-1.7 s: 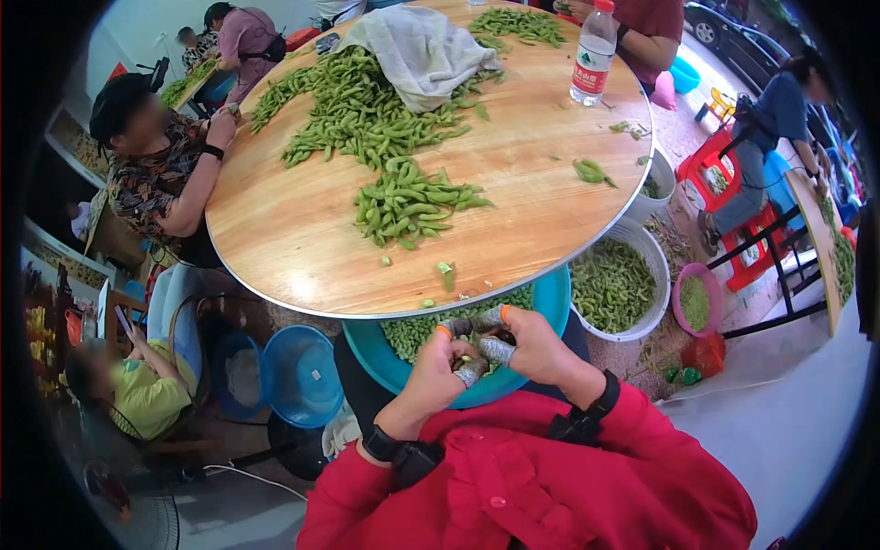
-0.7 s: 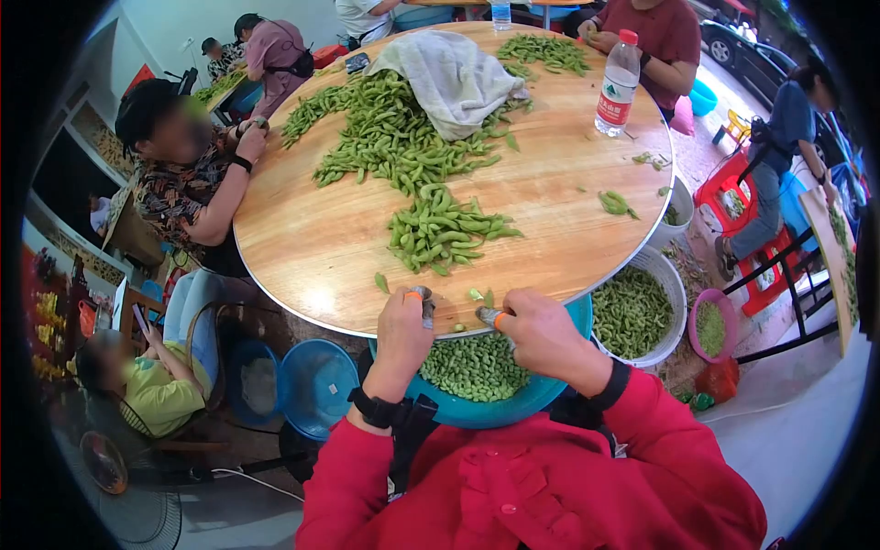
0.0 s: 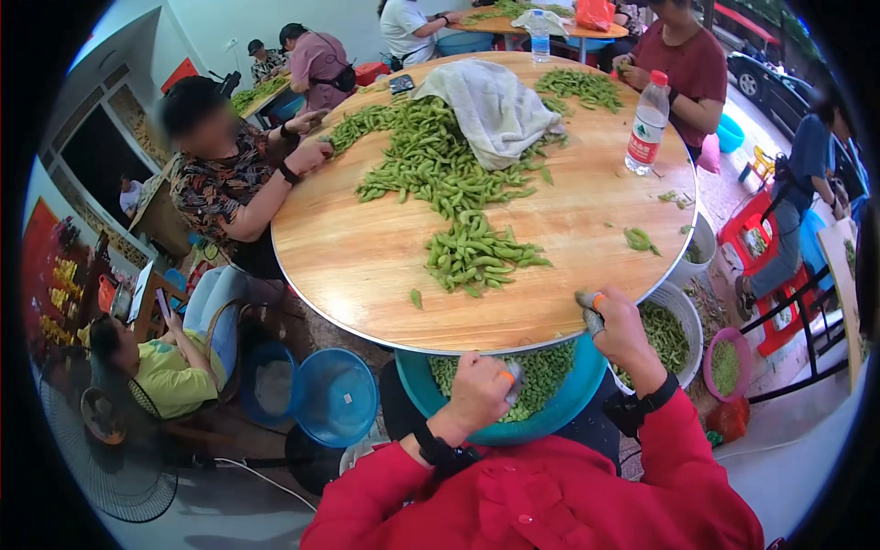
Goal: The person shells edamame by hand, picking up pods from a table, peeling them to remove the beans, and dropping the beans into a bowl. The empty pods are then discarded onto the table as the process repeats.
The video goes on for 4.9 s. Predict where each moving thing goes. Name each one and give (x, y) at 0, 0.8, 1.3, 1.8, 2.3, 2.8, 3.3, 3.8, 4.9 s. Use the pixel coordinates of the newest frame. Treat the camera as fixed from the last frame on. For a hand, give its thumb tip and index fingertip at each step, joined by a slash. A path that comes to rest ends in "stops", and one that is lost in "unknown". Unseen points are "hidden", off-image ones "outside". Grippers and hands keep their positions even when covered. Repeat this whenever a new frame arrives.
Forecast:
green edamame pod: (415, 298) (418, 316) (519, 355) (518, 360) (520, 363) (516, 368) (513, 376) (515, 373) hidden
left hand: (513, 385)/(515, 374) (435, 319)/(437, 307) (505, 360)/(503, 345) (508, 366)/(502, 350) (512, 376)/(510, 362) (509, 383)/(509, 368) (507, 388)/(508, 372) (507, 381)/(514, 374) (512, 322)/(513, 317)
right hand: (592, 312)/(586, 298) (554, 345)/(550, 331) (528, 364)/(519, 363) (525, 365)/(516, 368) (525, 371)/(518, 367) (523, 383)/(526, 375) (527, 388)/(527, 383) (527, 383)/(533, 382) (550, 335)/(550, 314)

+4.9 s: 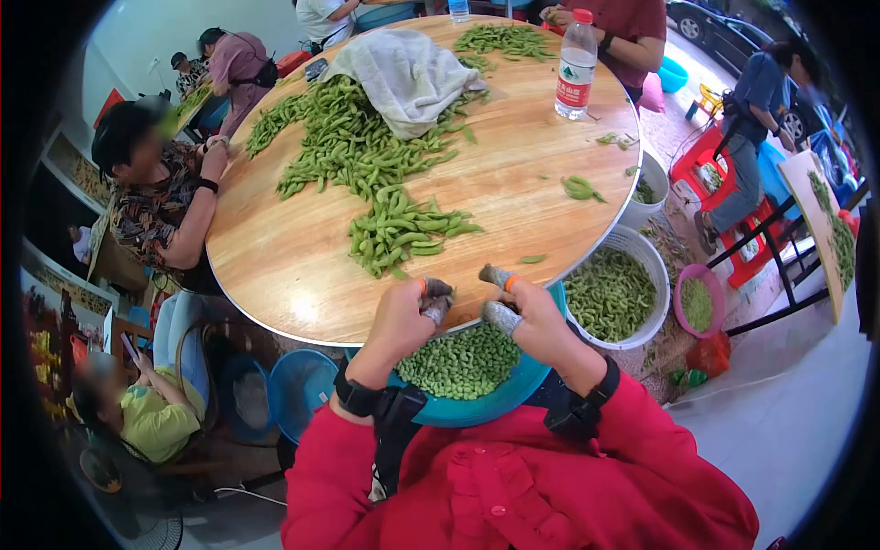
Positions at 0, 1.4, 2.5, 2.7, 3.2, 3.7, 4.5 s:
green edamame pod: (451, 296) (465, 311) (465, 330) (465, 335) (471, 344) (474, 341) (453, 340)
left hand: (446, 301)/(446, 294) (461, 327)/(469, 325) (468, 341)/(469, 338) (466, 345)/(469, 338) (474, 362)/(480, 353) (471, 357)/(464, 349) (451, 348)/(459, 339)
right hand: (487, 309)/(485, 286) (473, 321)/(466, 311) (477, 331)/(467, 330) (480, 338)/(470, 336) (482, 348)/(473, 348) (483, 340)/(471, 338) (469, 350)/(467, 342)

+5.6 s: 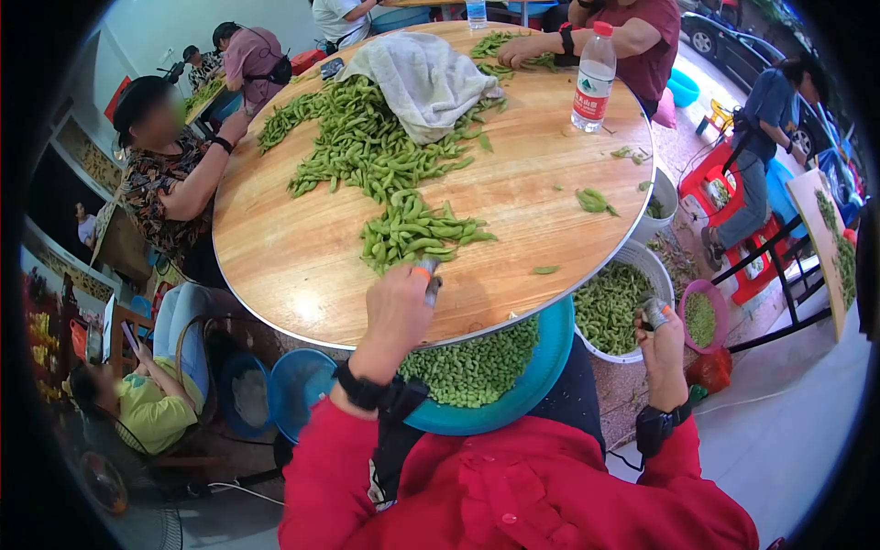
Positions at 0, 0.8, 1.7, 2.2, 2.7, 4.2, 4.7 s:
green edamame pod: hidden (472, 321) (496, 339) (500, 347) stops
left hand: (432, 282)/(431, 273) (464, 329)/(464, 319) (486, 354)/(493, 354) (497, 362)/(501, 367) (501, 367)/(504, 365) (486, 371)/(481, 360) (475, 379)/(476, 375)
right hand: (650, 302)/(646, 296) (487, 319)/(483, 322) (508, 349)/(495, 348) (508, 349)/(497, 352) (513, 353)/(510, 361) (507, 358)/(498, 355) (506, 359)/(503, 358)

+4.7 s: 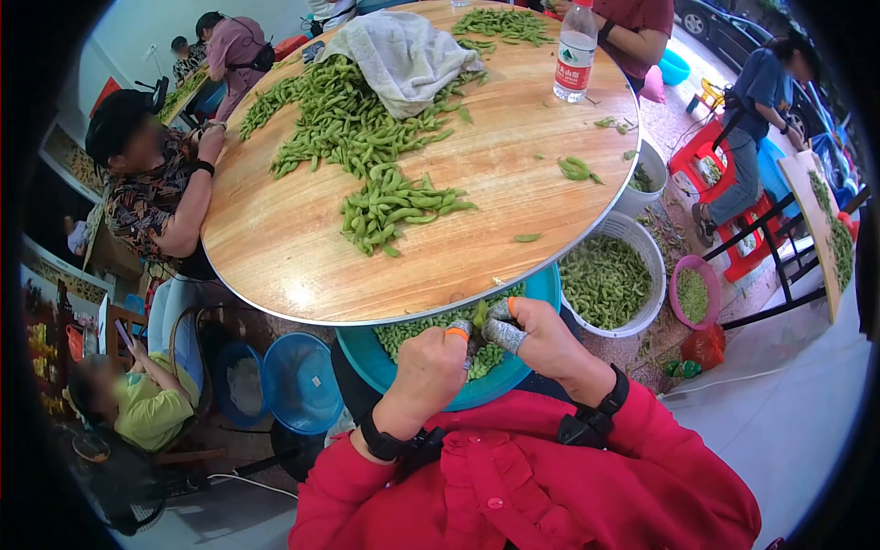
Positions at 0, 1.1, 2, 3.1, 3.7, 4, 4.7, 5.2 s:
green edamame pod: (480, 315) (642, 294) hidden hidden hidden hidden hidden hidden
green edamame pod: hidden hidden (414, 252) (474, 343) (480, 352) (477, 327) (444, 284) (449, 288)
left hand: (457, 350)/(457, 345) (419, 222)/(417, 222) (425, 251)/(421, 244) (477, 369)/(467, 351) (477, 379)/(466, 373) (478, 353)/(464, 348) (433, 294)/(442, 300) (456, 306)/(451, 301)
right hand: (487, 327)/(484, 327) (640, 293)/(640, 288) (587, 285)/(585, 275) (498, 354)/(488, 349) (493, 358)/(492, 361) (487, 325)/(484, 328) (460, 282)/(457, 288) (457, 287)/(455, 290)

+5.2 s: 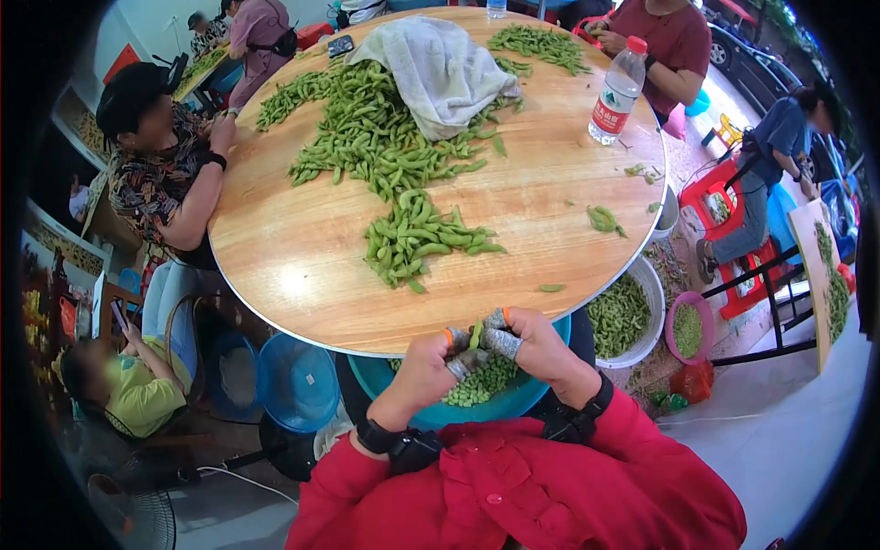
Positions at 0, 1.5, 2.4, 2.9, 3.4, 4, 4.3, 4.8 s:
green edamame pod: (476, 335) (648, 323) hidden hidden hidden hidden hidden hidden
green edamame pod: hidden hidden (482, 326) (480, 326) (486, 325) (475, 329) (467, 331) (465, 339)
left hand: (481, 355)/(475, 348) (450, 266)/(438, 258) (470, 343)/(473, 321) (476, 338)/(478, 338) (481, 347)/(483, 339) (468, 344)/(464, 334) (453, 339)/(461, 342) (459, 351)/(462, 352)
right hand: (484, 336)/(480, 338) (642, 320)/(644, 305) (498, 317)/(481, 315) (495, 330)/(486, 335) (500, 335)/(493, 335) (485, 338)/(476, 338) (477, 342)/(472, 341) (473, 349)/(471, 348)

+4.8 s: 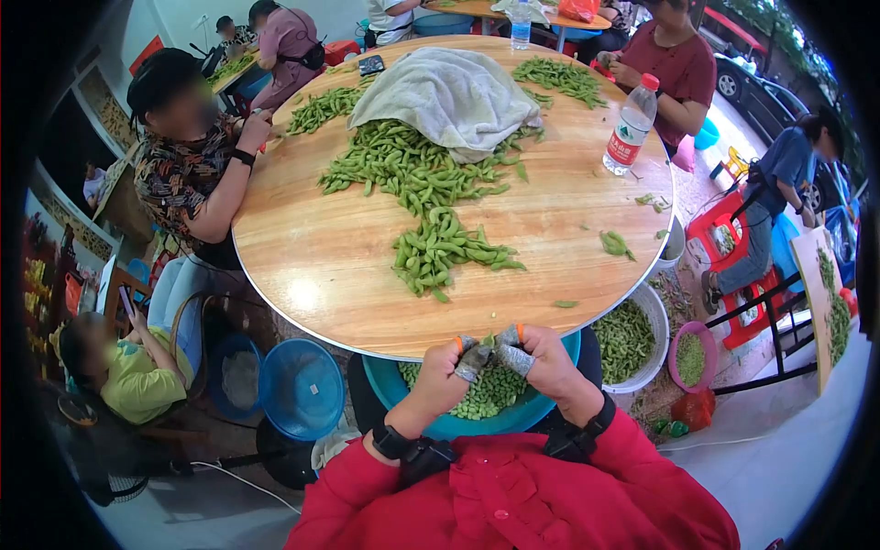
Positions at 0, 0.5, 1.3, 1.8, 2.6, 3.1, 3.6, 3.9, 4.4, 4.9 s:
green edamame pod: (488, 342) (478, 349) (628, 341) hidden hidden hidden hidden hidden hidden hidden
green edamame pod: hidden hidden hidden (493, 325) (491, 339) (501, 348) (491, 347) (490, 350) (489, 357) (634, 335)
left hand: (482, 354)/(484, 356) (469, 358)/(476, 349) (487, 262)/(480, 256) (496, 333)/(502, 314) (497, 354)/(494, 348) (483, 369)/(485, 352) (491, 366)/(483, 357) (488, 363)/(483, 350) (477, 356)/(482, 353) (482, 326)/(492, 316)
right hand: (496, 351)/(493, 351) (495, 353)/(493, 351) (620, 340)/(619, 327) (509, 319)/(487, 312) (514, 343)/(507, 331) (513, 346)/(508, 355) (500, 347)/(497, 355) (499, 352)/(494, 351) (499, 365)/(498, 358) (633, 342)/(633, 336)

